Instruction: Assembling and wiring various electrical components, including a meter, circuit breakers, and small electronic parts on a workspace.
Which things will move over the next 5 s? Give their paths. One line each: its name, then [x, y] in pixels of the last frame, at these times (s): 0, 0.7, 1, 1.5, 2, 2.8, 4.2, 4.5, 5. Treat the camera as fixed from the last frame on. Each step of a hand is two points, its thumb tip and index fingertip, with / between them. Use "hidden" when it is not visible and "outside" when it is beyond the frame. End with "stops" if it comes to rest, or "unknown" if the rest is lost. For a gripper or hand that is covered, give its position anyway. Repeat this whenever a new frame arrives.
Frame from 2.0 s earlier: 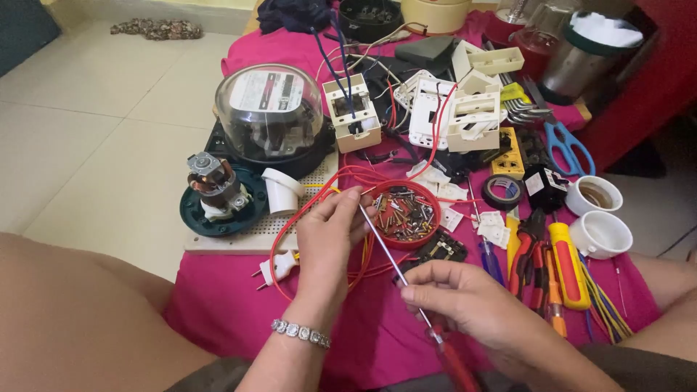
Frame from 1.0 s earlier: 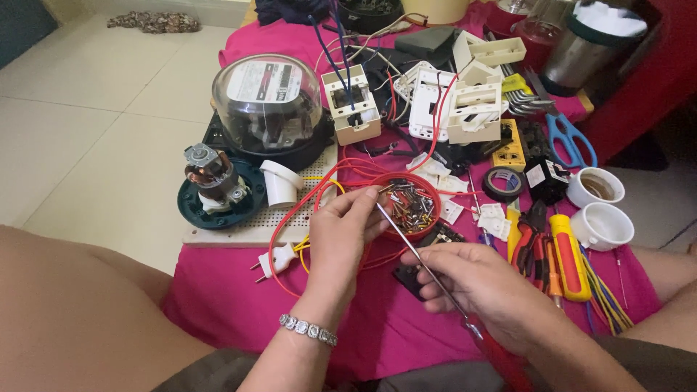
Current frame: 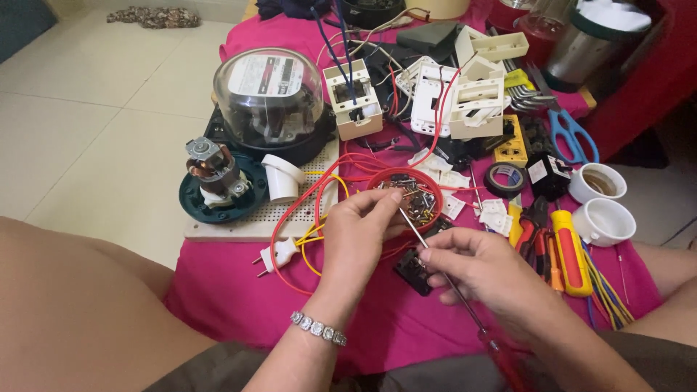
red-handled screwdriver: [463, 301] [464, 301] [494, 239] [468, 284] stops
small brass terminal contact: [404, 199] [399, 198] [380, 189] [383, 188] [406, 203] [436, 195] [428, 206] stops
left hand: [395, 197]/[402, 199] [388, 195]/[391, 193] [373, 188]/[376, 185] [374, 185]/[375, 195] [398, 198]/[403, 213] [393, 216]/[398, 201] [415, 225]/[418, 215] stops
right hand: [428, 255]/[422, 254] [425, 256]/[429, 245] [476, 195]/[486, 187] [437, 194]/[437, 180] [410, 200]/[406, 196] [440, 195]/[435, 191] [437, 200]/[437, 197] stops

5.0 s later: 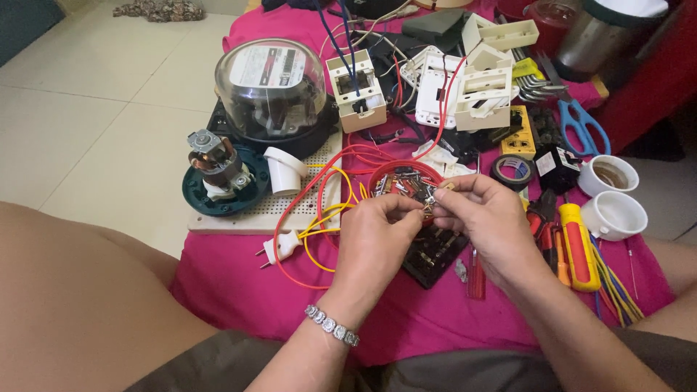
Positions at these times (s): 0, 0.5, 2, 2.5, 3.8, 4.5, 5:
small brass terminal contact: [431, 200] [431, 198] [427, 197] [439, 188] [435, 192] [420, 207] [400, 214]
left hand: [418, 219]/[423, 212] [419, 217]/[422, 209] [415, 211]/[424, 195] [407, 207]/[414, 190] [416, 208]/[424, 193] [405, 196]/[402, 190] [393, 175]/[392, 168]
right hand: [438, 193]/[442, 189] [441, 193]/[440, 190] [439, 192]/[434, 192] [448, 184]/[444, 181] [447, 193]/[447, 188] [430, 203]/[430, 199] [407, 212]/[409, 203]

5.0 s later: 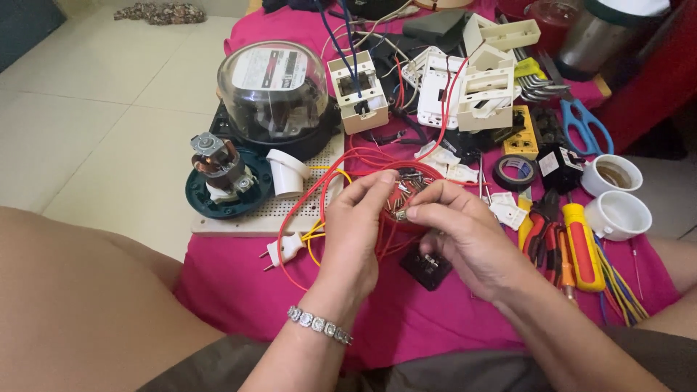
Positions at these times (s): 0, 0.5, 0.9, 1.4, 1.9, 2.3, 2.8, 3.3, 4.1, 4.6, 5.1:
small brass terminal contact: [401, 215] [414, 210] [456, 205] [460, 203] [446, 216] [454, 214] [452, 213] [457, 211] [413, 226] [415, 220] [436, 189]
red twin wire: [283, 229] [407, 263] [430, 270] [440, 270] [427, 277] [433, 276] [430, 280] [436, 279] [426, 279] [422, 274] [420, 264]
left hand: [393, 176]/[392, 169] [389, 174]/[391, 169] [403, 178]/[407, 170] [409, 187]/[411, 182] [407, 183]/[407, 180] [413, 187]/[411, 180] [404, 179]/[412, 177] [411, 188]/[412, 178] [395, 189]/[391, 189] [391, 184]/[395, 189] [436, 206]/[423, 199]
right hand: [408, 212]/[410, 203] [423, 206]/[417, 196] [461, 199]/[451, 189] [465, 198]/[456, 189] [450, 208]/[438, 201] [458, 208]/[449, 199] [456, 206]/[445, 198] [464, 206]/[454, 199] [419, 224]/[419, 214] [423, 214]/[422, 206] [446, 188]/[447, 178]

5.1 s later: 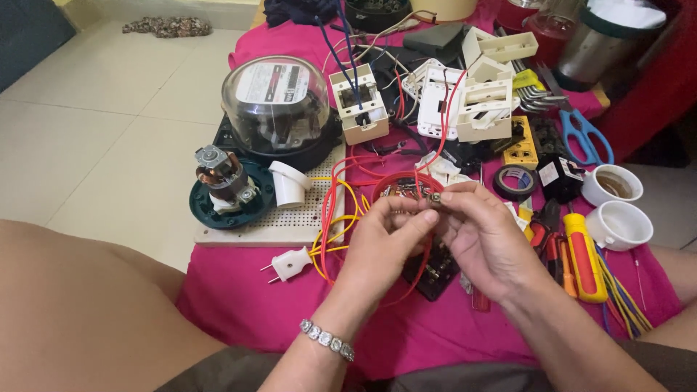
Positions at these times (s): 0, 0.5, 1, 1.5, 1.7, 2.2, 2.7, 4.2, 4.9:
small brass terminal contact: [435, 198] [441, 188] [431, 194] [437, 193] [455, 184] [444, 199] [444, 202] [438, 205] [430, 207]
red twin wire: [419, 272] [316, 231] [316, 230] [307, 239] [300, 236] [291, 237] [284, 235] [280, 237] [279, 241]
left hand: [434, 215]/[421, 208] [422, 193]/[433, 207] [425, 199]/[417, 191] [421, 214]/[416, 200] [419, 209]/[413, 198] [425, 221]/[422, 214] [418, 226]/[416, 219] [413, 226]/[414, 221] [411, 226]/[413, 220]
right hand: [444, 197]/[445, 187] [453, 193]/[453, 179] [442, 197]/[443, 185] [446, 195]/[449, 182] [465, 188]/[468, 177] [453, 199]/[455, 189] [452, 200]/[453, 194] [445, 201]/[444, 193] [441, 202]/[440, 195]

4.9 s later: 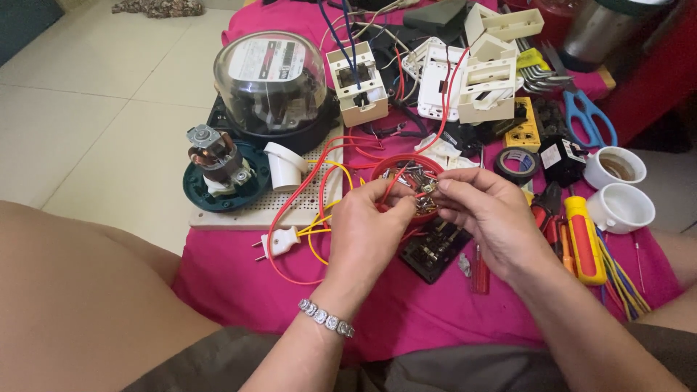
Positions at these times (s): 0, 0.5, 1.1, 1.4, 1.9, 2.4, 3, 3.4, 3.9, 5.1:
red-handled screwdriver: [480, 265] [480, 265] [480, 265] [480, 265] [480, 265] [480, 265] [480, 265] [480, 265] [480, 265] [455, 248]
small brass terminal contact: [429, 188] [426, 187] [420, 187] [422, 189] [419, 192] [420, 192] [418, 196] [418, 196] [410, 186] [371, 159]
left hand: [409, 208]/[412, 202] [410, 202]/[415, 191] [405, 198]/[414, 186] [408, 199]/[415, 189] [409, 203]/[414, 191] [416, 205]/[413, 192] [409, 210]/[411, 196] [407, 209]/[412, 196] [394, 198]/[399, 190] [356, 172]/[361, 164]
right hand: [441, 184]/[439, 176] [437, 185]/[434, 177] [430, 186]/[428, 179] [429, 188]/[425, 178] [427, 193]/[425, 175] [425, 193]/[423, 178] [426, 198]/[423, 180] [425, 200]/[424, 180] [504, 212]/[499, 208] [463, 291]/[451, 260]

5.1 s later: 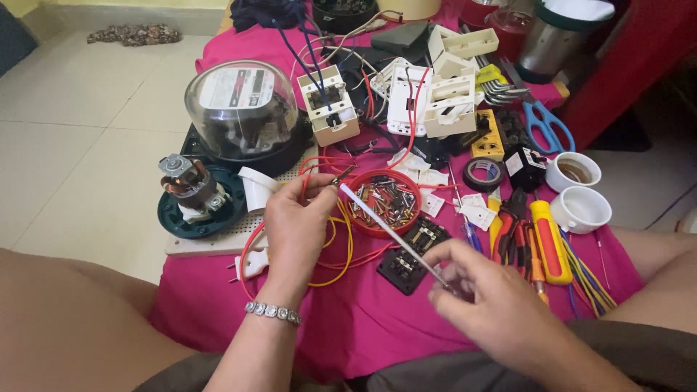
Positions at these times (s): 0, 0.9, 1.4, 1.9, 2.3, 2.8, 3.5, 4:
right hand: [436, 300]/[424, 270] [431, 290]/[417, 265] [435, 281]/[414, 269] [437, 277]/[418, 274] [432, 283]/[420, 275] [434, 283]/[423, 273] [441, 269]/[419, 271] [436, 271]/[413, 273]

